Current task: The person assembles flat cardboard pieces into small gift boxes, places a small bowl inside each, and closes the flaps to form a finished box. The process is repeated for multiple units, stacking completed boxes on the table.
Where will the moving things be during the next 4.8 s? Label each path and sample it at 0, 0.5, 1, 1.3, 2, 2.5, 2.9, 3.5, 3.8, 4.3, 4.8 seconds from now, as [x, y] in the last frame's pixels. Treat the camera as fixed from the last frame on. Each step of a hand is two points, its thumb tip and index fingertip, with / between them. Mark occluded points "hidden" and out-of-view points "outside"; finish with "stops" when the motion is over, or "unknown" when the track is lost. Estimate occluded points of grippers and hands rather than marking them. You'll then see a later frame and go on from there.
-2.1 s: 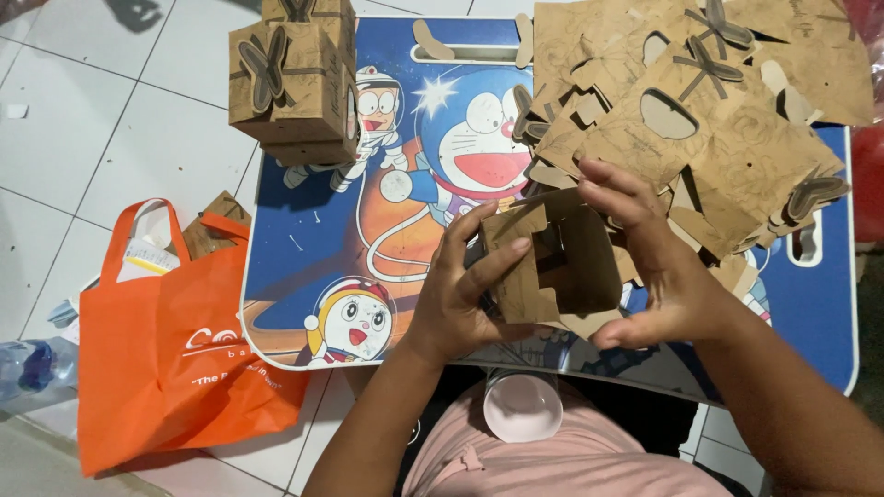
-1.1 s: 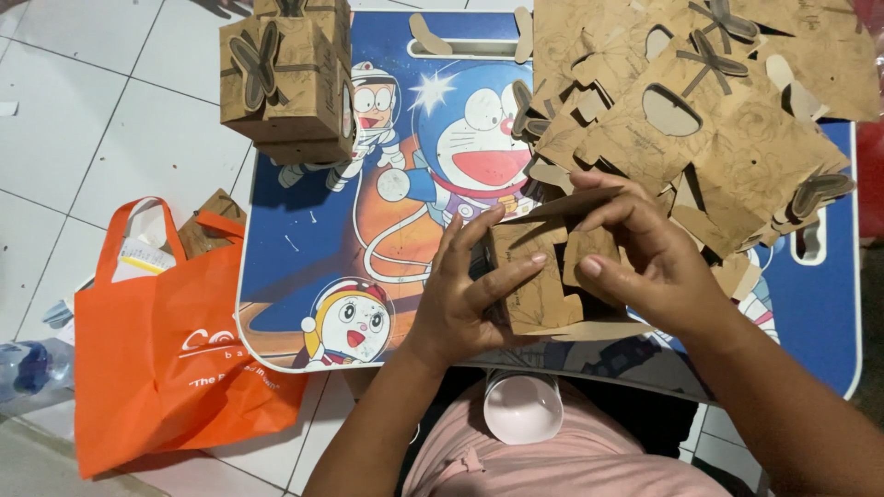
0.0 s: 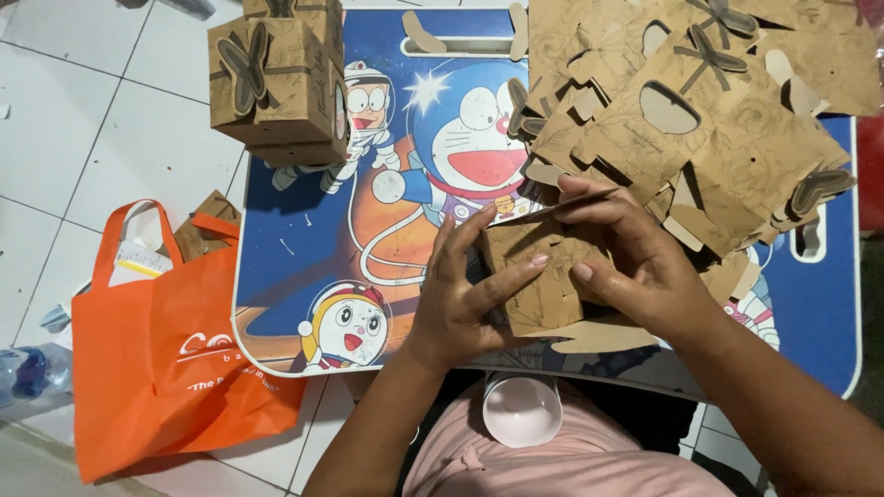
brown cardboard gift box: [550, 268] [549, 267] [546, 264] [544, 260] [555, 278] [555, 277] [552, 274] [541, 253] stops
left hand: [544, 327]/[536, 263] [546, 322]/[533, 260] [543, 320]/[536, 268] [544, 325]/[535, 261] [553, 341]/[532, 267] [559, 332]/[537, 257] [558, 332]/[533, 254] [550, 318]/[515, 243] [550, 315]/[508, 242] [551, 312]/[511, 243] [554, 313]/[514, 249]
right hand: [576, 266]/[563, 224] [595, 317]/[563, 226] [594, 291]/[567, 218] [588, 300]/[562, 222] [606, 236]/[593, 211] [596, 236]/[569, 237] [579, 255]/[563, 237] [673, 367]/[601, 277] [589, 287]/[601, 281] [585, 278]/[594, 252] [588, 257]/[593, 248]

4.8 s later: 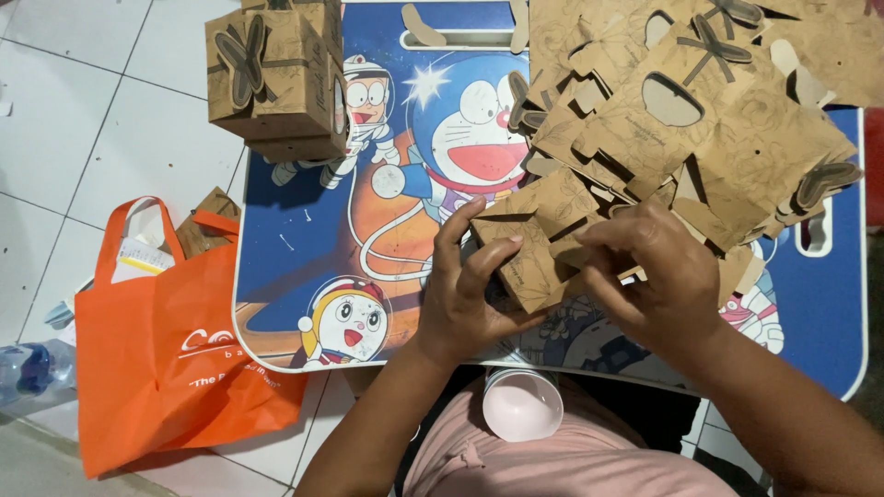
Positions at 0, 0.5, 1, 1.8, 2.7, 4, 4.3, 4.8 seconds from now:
brown cardboard gift box: [543, 246] [544, 247] [546, 247] [538, 252] [533, 259] [512, 244] [510, 245] [509, 238]
left hand: [552, 307]/[512, 243] [554, 307]/[512, 245] [554, 310]/[513, 246] [552, 321]/[507, 236] [549, 318]/[514, 240] [427, 237]/[390, 194] [484, 251]/[428, 191] [435, 247]/[438, 228]
right hand: [586, 250]/[591, 241] [590, 248]/[593, 243] [571, 242]/[590, 189] [581, 226]/[555, 215] [568, 236]/[560, 195] [592, 233]/[577, 178] [575, 239]/[545, 219] [595, 260]/[568, 201]

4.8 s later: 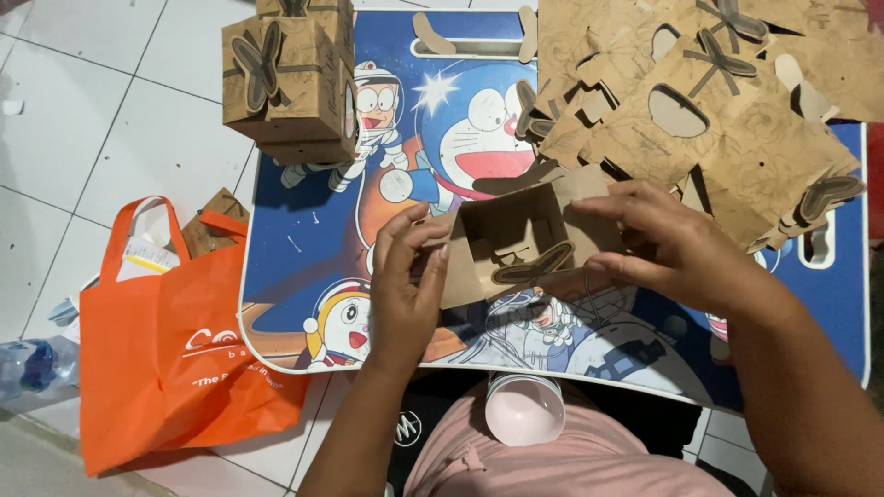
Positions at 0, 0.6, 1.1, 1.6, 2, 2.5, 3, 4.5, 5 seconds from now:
brown cardboard gift box: [517, 243] [518, 257] [525, 259] [521, 263] stops
small pink bowl: [525, 413] [525, 413] [525, 413] [525, 413] [525, 413] [525, 413] [525, 413] [542, 258] [514, 257]
left hand: [443, 251]/[446, 232] [517, 326]/[482, 207] [523, 336]/[485, 205] [526, 333]/[480, 203] [522, 334]/[482, 211] [520, 317]/[480, 209] [516, 316]/[495, 231] [513, 327]/[486, 224] [516, 321]/[494, 230]
right hand: [601, 266]/[575, 207] [590, 293]/[567, 209] [572, 332]/[555, 195] [571, 327]/[549, 214] [576, 291]/[544, 214] [564, 316]/[548, 290] [561, 313]/[546, 288] [582, 304]/[559, 288] [538, 294]/[527, 278]

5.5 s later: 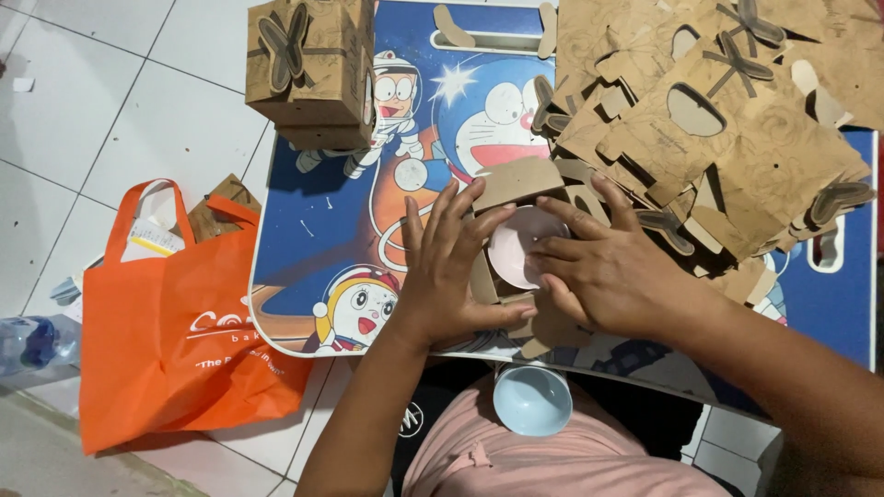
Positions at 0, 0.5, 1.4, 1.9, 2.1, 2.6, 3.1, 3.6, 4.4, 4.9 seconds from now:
left hand: [533, 313]/[514, 214] [422, 244]/[396, 199] [475, 270]/[477, 248] [502, 273]/[487, 235] [505, 274]/[496, 232] [500, 269]/[492, 223] [491, 266]/[482, 225] [471, 263]/[453, 207] [492, 275]/[490, 246] [509, 266]/[499, 237]
right hand: [542, 280]/[532, 266] [618, 242]/[593, 226] [660, 218]/[644, 202] [609, 250]/[595, 230] [586, 264]/[573, 238] [569, 275]/[543, 266] [577, 321]/[551, 264] [563, 295]/[553, 258] [555, 282]/[575, 228] [541, 248]/[536, 234]

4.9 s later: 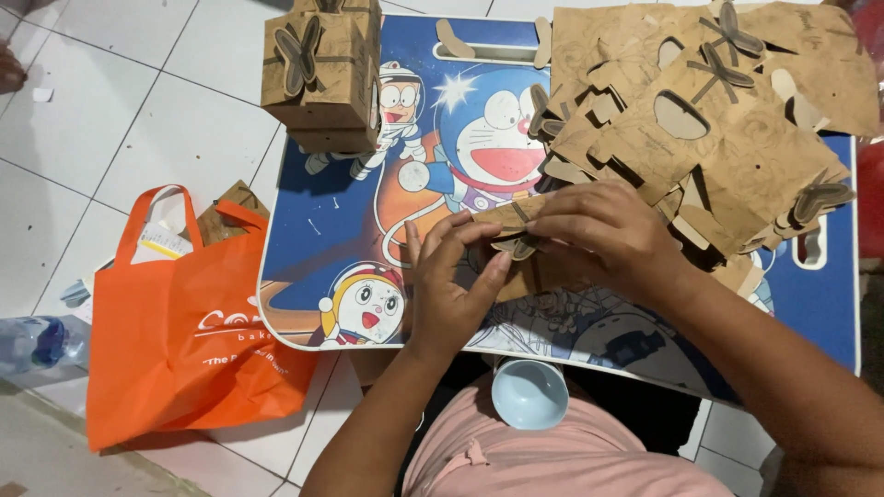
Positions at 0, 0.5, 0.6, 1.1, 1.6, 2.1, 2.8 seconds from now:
left hand: [507, 257]/[497, 230] [518, 247]/[503, 218] [516, 251]/[498, 220] [493, 253]/[477, 234] [491, 260]/[478, 244] [494, 274]/[483, 261] [493, 240]/[479, 234]
right hand: [537, 241]/[532, 226] [548, 231]/[537, 222] [550, 227]/[539, 221] [552, 230]/[540, 224] [553, 231]/[538, 226] [553, 230]/[539, 227] [555, 239]/[550, 238]

